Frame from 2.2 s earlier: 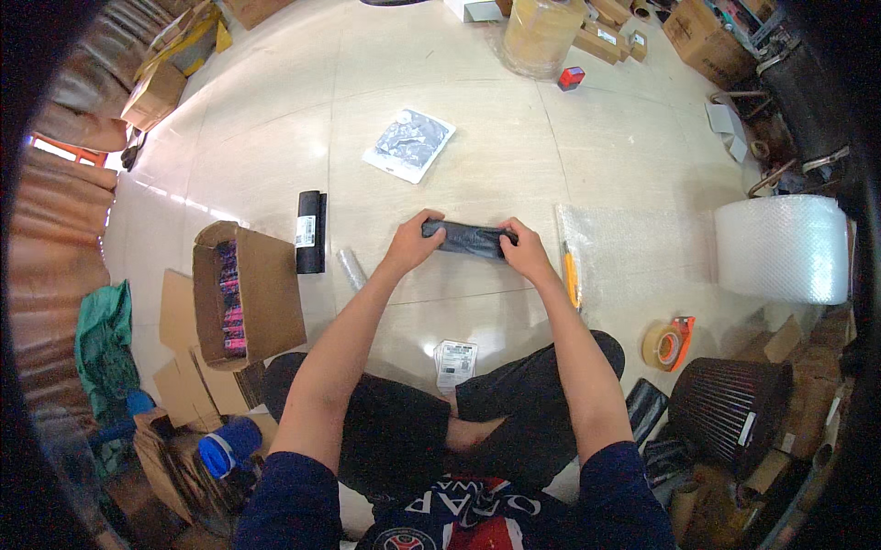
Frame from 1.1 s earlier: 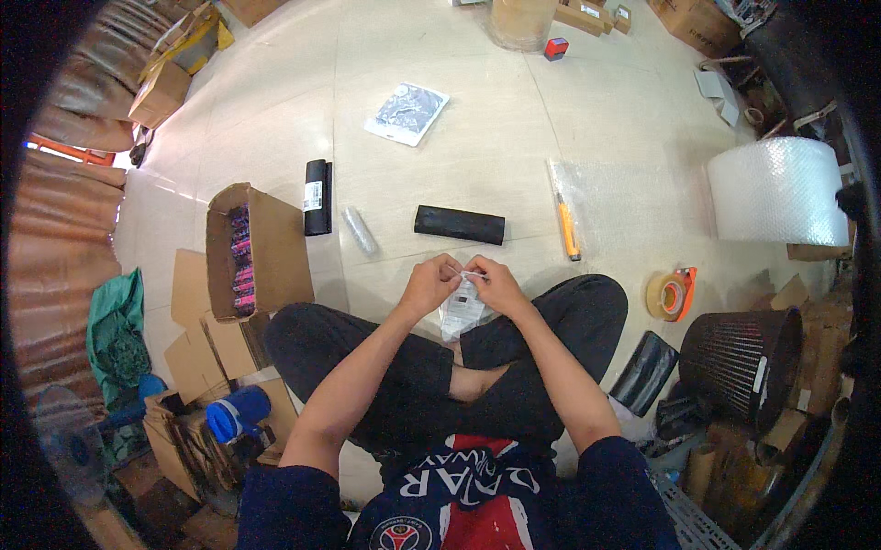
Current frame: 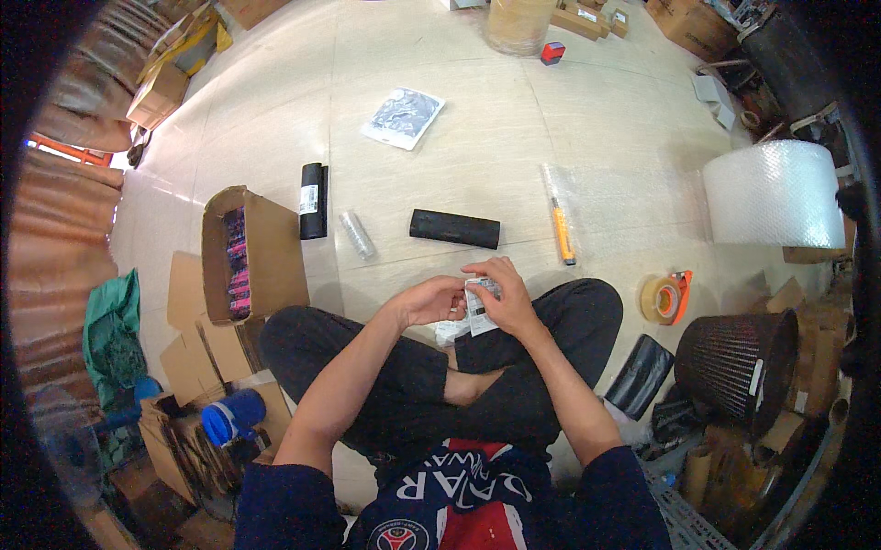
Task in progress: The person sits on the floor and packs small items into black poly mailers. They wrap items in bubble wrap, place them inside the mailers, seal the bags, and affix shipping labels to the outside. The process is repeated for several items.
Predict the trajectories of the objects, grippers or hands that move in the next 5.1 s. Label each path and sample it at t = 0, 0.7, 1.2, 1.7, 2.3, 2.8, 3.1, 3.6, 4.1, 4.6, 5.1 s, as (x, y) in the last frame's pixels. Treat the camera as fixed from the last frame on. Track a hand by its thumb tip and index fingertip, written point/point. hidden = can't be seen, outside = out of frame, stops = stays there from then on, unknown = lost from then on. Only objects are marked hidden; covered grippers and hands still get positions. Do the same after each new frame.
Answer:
black poly mailer: (456, 228) (456, 228) (453, 227) (443, 226) (514, 243) (611, 19) stops
small bubble-wrapped item: (357, 234) (357, 234) (357, 234) (357, 234) (357, 234) (357, 234) (357, 234) (366, 227) (377, 223) stops
white shipping label: (482, 305) (459, 241) (449, 242) (480, 240) (516, 239) hidden hidden hidden hidden hidden hidden
white label backing paper: hidden hidden hidden (438, 243) (472, 262) (494, 263) (725, 286) hidden hidden hidden hidden
left hand: (464, 280)/(470, 289) (459, 251)/(456, 250) (453, 254)/(457, 270) (426, 248)/(435, 249) (458, 259)/(465, 259) (477, 263)/(485, 262) (430, 248)/(426, 232) (375, 248)/(377, 223) (381, 252)/(388, 227) (385, 251)/(393, 225) (387, 250)/(384, 195)
right hand: (472, 286)/(471, 275) (470, 234)/(461, 211) (448, 248)/(449, 218) (459, 247)/(456, 226) (519, 251)/(523, 251) (511, 225)/(506, 210) (713, 307)/(722, 294) (666, 367)/(683, 353) (656, 389)/(656, 390) (659, 386)/(659, 390) (690, 347)/(690, 347)

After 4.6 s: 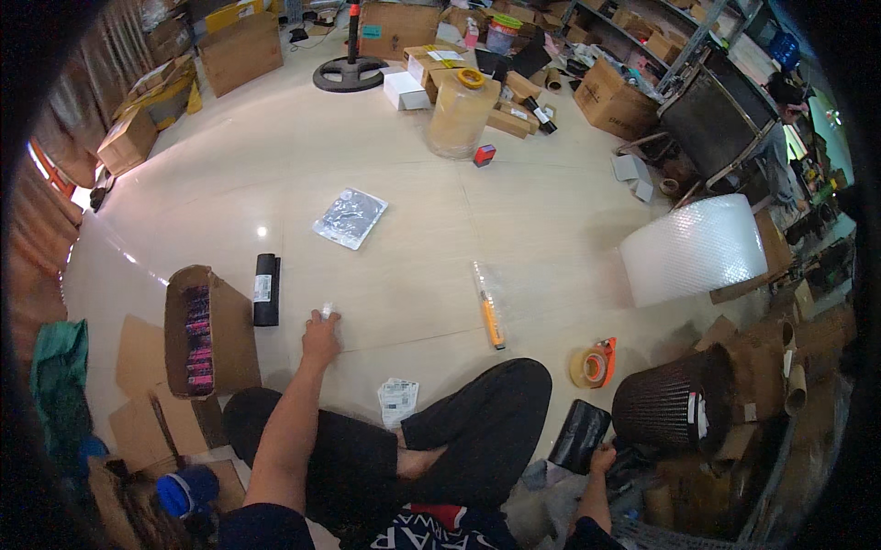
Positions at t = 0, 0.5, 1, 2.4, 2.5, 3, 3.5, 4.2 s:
black poly mailer: (581, 433) (587, 427) (399, 332) (444, 332) (439, 332) (428, 318) (402, 317) (398, 327)
left hand: (330, 342)/(337, 318) (332, 341)/(331, 289) (334, 327)/(321, 302) (481, 412)/(511, 395) (474, 410)/(503, 403) (392, 349)/(379, 346) (391, 345)/(392, 319) (370, 295)/(362, 285)
right hand: (602, 442)/(603, 446) (622, 401)/(623, 401) (398, 363)/(402, 359) (415, 341)/(413, 328) (418, 343)/(417, 332) (471, 294)/(466, 296) (401, 341)/(406, 315) (400, 332)/(401, 303)

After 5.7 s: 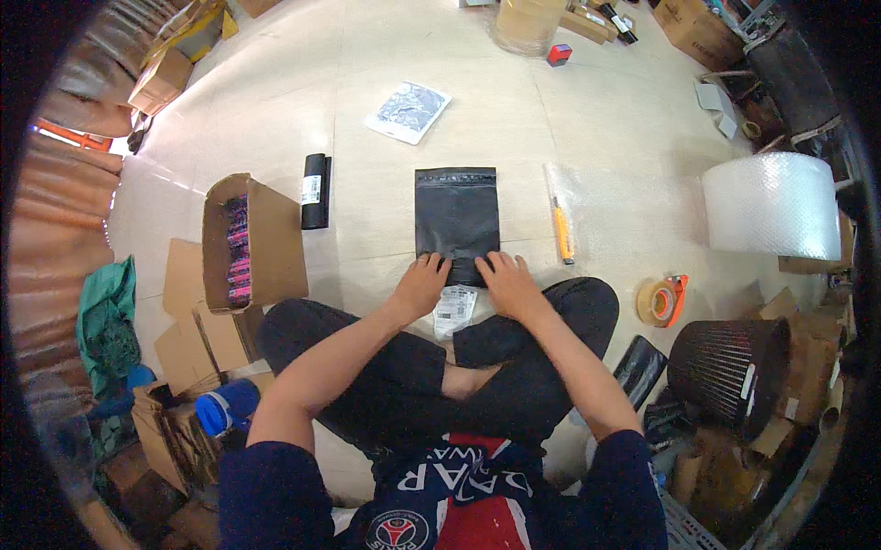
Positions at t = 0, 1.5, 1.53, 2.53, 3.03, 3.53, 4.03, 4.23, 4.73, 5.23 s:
black poly mailer: (457, 227) (456, 196) (456, 195) (456, 221) stops
white shipping label: hidden hidden hidden hidden (450, 306) (457, 298) (479, 294) (481, 295) stops
left hand: (434, 286)/(446, 261) (426, 206)/(431, 181) (427, 211)/(434, 186) (426, 210)/(419, 191) (439, 240)/(445, 202) (450, 287)/(449, 266) (455, 266)/(462, 272) (457, 268)/(465, 275) stops
right hand: (496, 285)/(482, 259) (486, 210)/(489, 189) (484, 213)/(484, 190) (491, 210)/(495, 191) (457, 306)/(457, 272) (462, 286)/(462, 276) (470, 280)/(468, 267) stops

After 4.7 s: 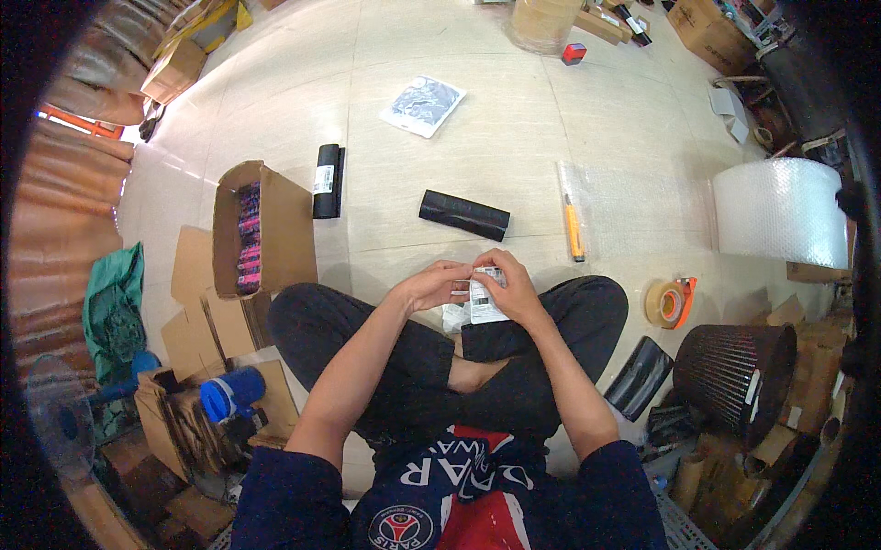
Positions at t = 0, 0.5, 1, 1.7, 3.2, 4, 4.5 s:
black poly mailer: (464, 214) (464, 214) (464, 214) (464, 214) (442, 235) (606, 7) (606, 7)
white shipping label: (487, 294) (489, 295) (490, 295) (476, 255) (446, 246) hidden hidden
white label backing paper: hidden hidden hidden hidden (451, 222) (474, 251) (790, 327)
left hand: (471, 267)/(480, 274) (470, 263)/(480, 270) (469, 266)/(479, 272) (461, 242)/(465, 240) (445, 230)/(454, 232) (466, 253)/(472, 255) (447, 238)/(449, 230)
right hand: (476, 276)/(479, 265) (478, 277)/(481, 266) (479, 277)/(481, 266) (485, 242)/(485, 224) (458, 261)/(461, 238) (558, 133)/(556, 129) (768, 347)/(778, 341)

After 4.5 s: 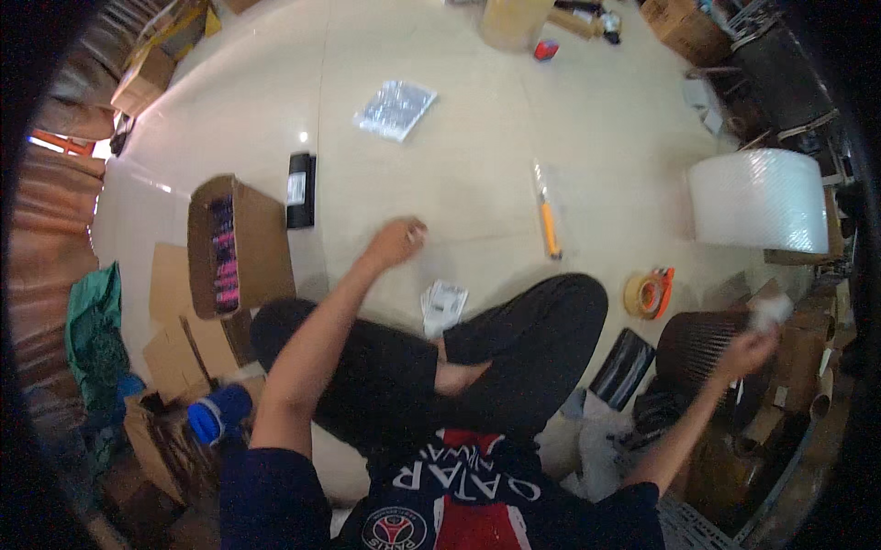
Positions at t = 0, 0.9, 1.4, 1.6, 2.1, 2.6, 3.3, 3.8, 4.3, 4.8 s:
black poly mailer: hidden hidden hidden hidden hidden (624, 369) (635, 359) (446, 238) (445, 251) (454, 248)
clear packet with gray item: (395, 109) (395, 109) (395, 109) (395, 109) (397, 120) (406, 204) (394, 209) (344, 184) (507, 214) (533, 181)
yellow utility knife: (549, 228) (550, 228) (541, 210) (532, 211) (551, 224) stops
left hand: (424, 242)/(425, 234) (422, 285)/(427, 284) (415, 268)/(420, 264) (372, 208)/(376, 191) (399, 182)/(408, 156) (379, 213)/(374, 185) (385, 219)/(347, 194) (350, 191)/(329, 168) (438, 201)/(434, 195) (437, 233)/(439, 228)
right hand: (750, 332)/(760, 326) (550, 222)/(569, 209) (541, 218)/(558, 205) (534, 224)/(546, 207) (607, 231)/(626, 216) (637, 376)/(646, 377) (660, 343)/(665, 346) (443, 282)/(444, 260) (519, 233)/(526, 207) (543, 206)/(546, 186)

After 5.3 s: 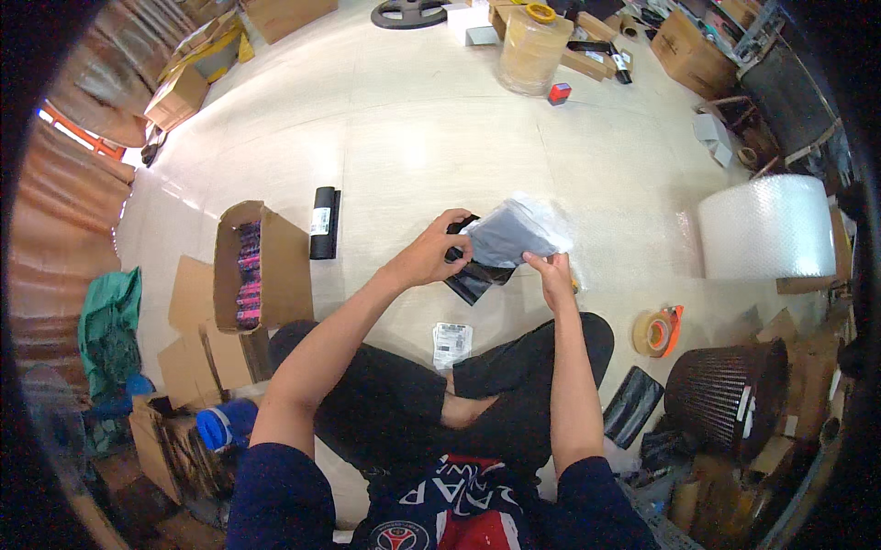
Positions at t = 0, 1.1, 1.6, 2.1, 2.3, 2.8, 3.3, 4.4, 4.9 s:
black poly mailer: (475, 269) (481, 223) (455, 263) (456, 269) (459, 270) (463, 267) (461, 269) (461, 286) (462, 288)
left hand: (464, 262)/(465, 255) (448, 208)/(446, 193) (427, 238)/(414, 216) (444, 233)/(442, 226) (444, 234)/(444, 228) (432, 233)/(424, 226) (432, 233)/(430, 229) (420, 276)/(436, 267) (449, 303)/(467, 281)
right hand: (524, 253)/(536, 229) (495, 258)/(505, 238) (465, 269)/(473, 243) (451, 233)/(453, 220) (499, 206)/(499, 205) (798, 411)/(801, 419) (599, 268)/(599, 256) (499, 277)/(500, 273) (497, 294)/(499, 292)

